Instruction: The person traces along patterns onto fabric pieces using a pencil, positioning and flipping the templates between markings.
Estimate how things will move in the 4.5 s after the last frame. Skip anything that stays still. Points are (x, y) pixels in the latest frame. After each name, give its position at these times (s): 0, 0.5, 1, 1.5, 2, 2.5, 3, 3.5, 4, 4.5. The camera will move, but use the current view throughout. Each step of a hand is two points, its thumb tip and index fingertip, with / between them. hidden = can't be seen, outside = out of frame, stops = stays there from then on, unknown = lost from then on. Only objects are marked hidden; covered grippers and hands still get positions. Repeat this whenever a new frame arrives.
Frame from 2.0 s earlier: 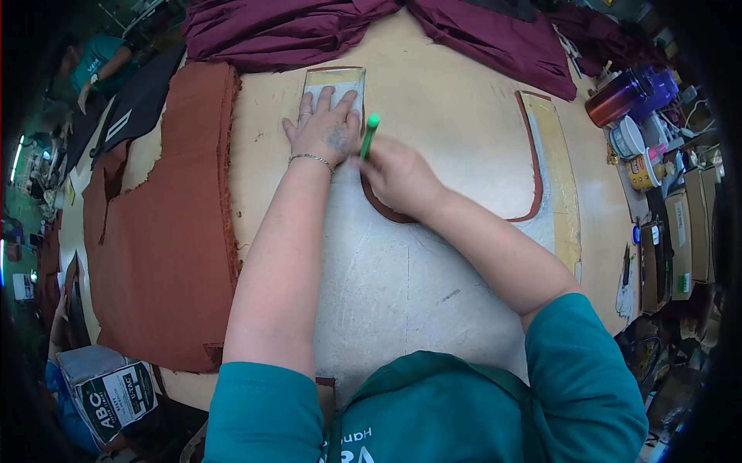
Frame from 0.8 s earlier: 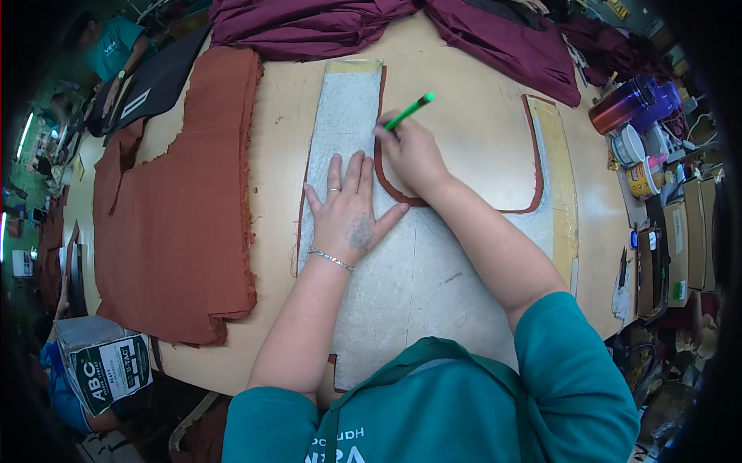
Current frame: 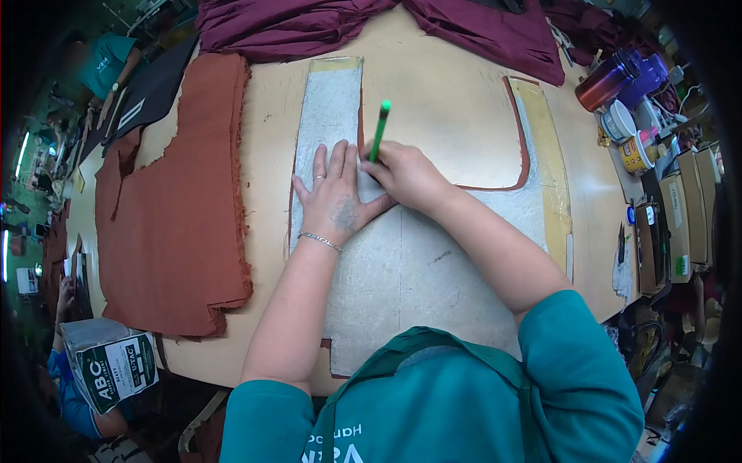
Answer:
green pencil: (379, 131) (381, 147) (477, 148) (462, 147) (505, 154) (415, 144) (531, 163) (594, 156) (573, 159) (573, 158)
left hand: (394, 203)/(350, 145) (393, 203)/(353, 148) (422, 247)/(404, 206) (434, 256)/(416, 210) (434, 256)/(416, 209) (448, 254)/(424, 210) (480, 255)/(455, 208) (511, 256)/(510, 220) (520, 169)/(521, 147) (519, 169)/(523, 145)
right hand: (368, 165)/(368, 154) (387, 176)/(389, 166) (438, 168)/(437, 169) (435, 178)/(439, 174) (465, 176)/(469, 174) (407, 181)/(409, 171) (497, 177)/(498, 176) (580, 181)/(575, 179) (568, 187)/(568, 185) (556, 186)/(567, 186)

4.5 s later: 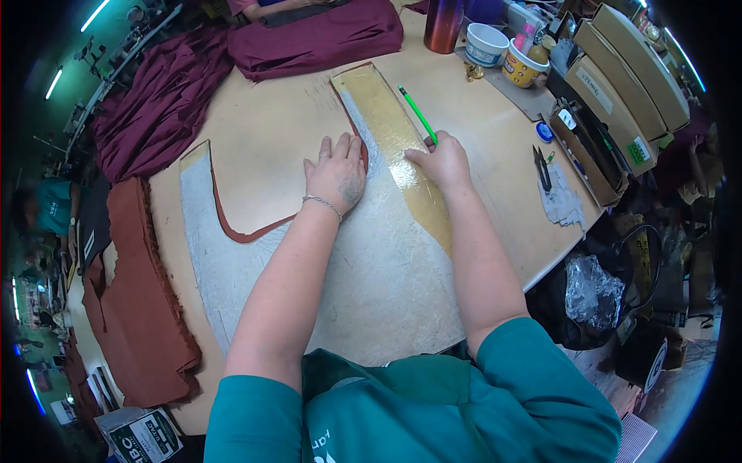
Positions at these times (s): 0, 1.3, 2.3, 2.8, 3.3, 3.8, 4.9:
green pencil: (419, 116) (418, 114) (414, 124) (329, 151) (338, 147) (386, 134) (367, 129)
left hand: (357, 164)/(353, 138) (358, 166)/(350, 142) (284, 307)/(266, 286) (361, 254)/(335, 216) (360, 255)/(335, 219) (359, 252)/(334, 215) (409, 237)/(393, 191)
right hand: (411, 155)/(429, 147) (410, 156)/(432, 146) (411, 158)/(434, 144) (304, 176)/(307, 181) (318, 190)/(322, 186) (363, 166)/(367, 165) (350, 166)/(355, 163)

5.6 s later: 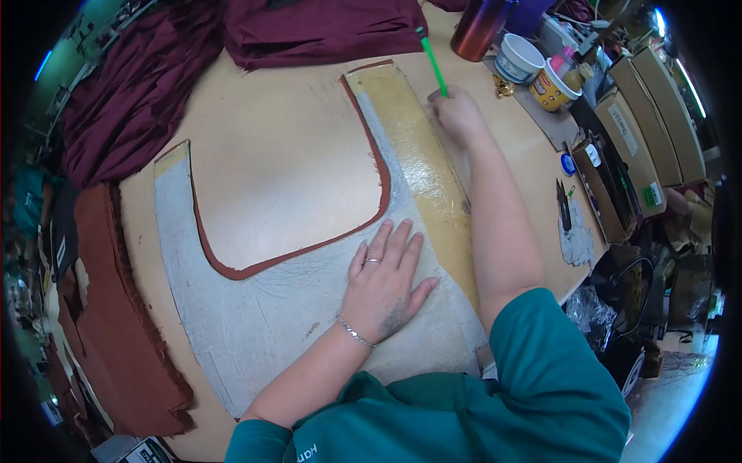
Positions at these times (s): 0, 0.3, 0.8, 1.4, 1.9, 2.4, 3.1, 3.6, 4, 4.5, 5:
green pencil: (434, 64) (416, 79) (415, 78) (415, 76) (439, 68) (397, 150) (354, 48) (413, 122) (398, 154) (366, 62) (417, 128)
left hand: (429, 277)/(416, 233) (375, 168)/(365, 137) (372, 164)/(366, 133) (372, 164)/(365, 133) (454, 262)/(452, 217) (451, 262)/(440, 228) (449, 261)/(448, 219) (449, 261)/(446, 220) (448, 263)/(438, 230) (448, 262)/(446, 220) (450, 260)/(443, 219)
right hand: (433, 101)/(431, 99) (422, 114)/(425, 111) (419, 120)/(427, 110) (418, 119)/(427, 111) (426, 97)/(428, 98) (369, 205)/(374, 196) (343, 81)/(346, 75) (378, 161)/(382, 157) (365, 209)/(376, 203) (351, 91)/(358, 84) (377, 170)/(386, 164)

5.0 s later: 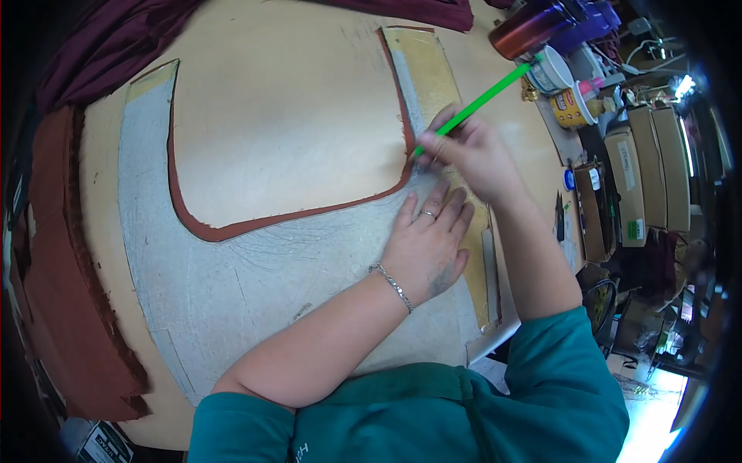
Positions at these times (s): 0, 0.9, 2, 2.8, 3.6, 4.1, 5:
green pencil: (475, 105) (427, 28) (440, 14) (510, 41) (531, 191) (551, 229) (523, 239)
left hand: (465, 250)/(466, 205) (462, 251)/(469, 207) (412, 67)/(402, 38) (416, 72)/(404, 40) (482, 257)/(485, 189) (484, 252)/(477, 185) (205, 416)/(181, 400)
right hand: (420, 136)/(426, 132) (396, 49)/(402, 43) (421, 8)/(431, 11) (483, 26)/(476, 31) (505, 184)/(504, 183) (525, 224)/(514, 225) (510, 271)/(510, 266)

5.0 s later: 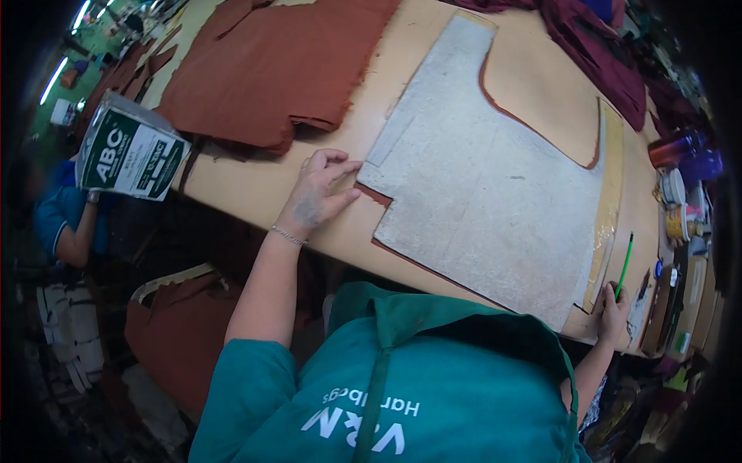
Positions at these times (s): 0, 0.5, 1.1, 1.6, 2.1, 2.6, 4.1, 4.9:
green pencil: (625, 266) (643, 269) (644, 232) (645, 250) (643, 255) (628, 286) (619, 322) (644, 223)
left hand: (353, 196)/(353, 165) (354, 187)/(358, 158) (605, 249)/(622, 210) (604, 249)/(616, 204) (603, 247)/(617, 204) (602, 249)/(617, 215) (588, 300)/(599, 280) (589, 302)/(607, 256)
right hand: (608, 287)/(607, 287) (627, 281)/(620, 280) (635, 213)/(632, 212) (630, 236)/(629, 235) (629, 240)/(628, 240) (619, 270)/(621, 269) (609, 302)/(608, 302) (633, 209)/(631, 209)

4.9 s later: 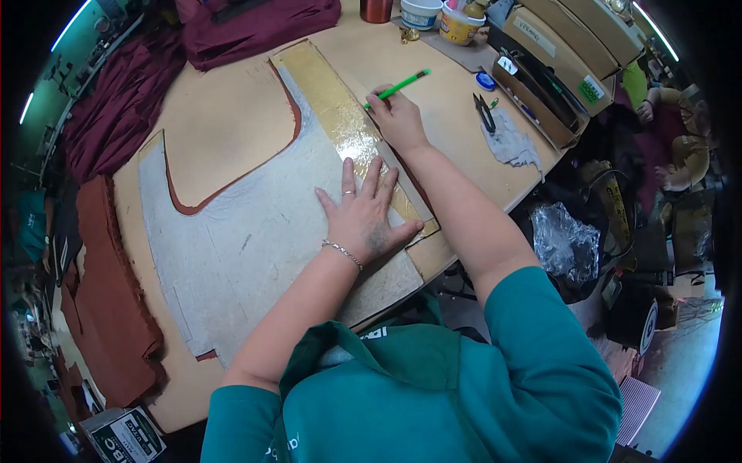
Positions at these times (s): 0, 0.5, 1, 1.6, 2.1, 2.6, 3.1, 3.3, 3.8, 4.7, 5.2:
green pencil: (397, 88) (516, 194) (402, 145) (369, 207) (482, 132) (432, 120) (449, 118) (468, 119) (664, 135) (583, 130) (462, 119)
grey U-shaped pattern template: (278, 226) (278, 226) (276, 239) (268, 265) (352, 203) (348, 206) (351, 208) (361, 205) (477, 162) (374, 168) (353, 183)
rust-brown U-shaped fabric piece: (241, 177) (241, 177) (241, 177) (241, 177) (241, 177) (218, 274) (226, 275) (230, 274) (272, 247) (125, 418) outside
left hand: (418, 227)/(388, 170) (408, 219)/(383, 170) (181, 309)/(170, 309) (166, 338)/(159, 323) (210, 317)/(180, 308) (196, 319)/(169, 312) (191, 321)/(172, 312) stops
right hand: (369, 97)/(372, 98) (475, 208)/(472, 213) (417, 177)/(417, 175) (384, 243)/(402, 213) (487, 155)/(495, 145) (446, 137)/(456, 130) (451, 137)/(472, 126) (462, 140)/(484, 133) (640, 149)/(635, 130) (545, 148)/(540, 131) (468, 139)/(482, 130)

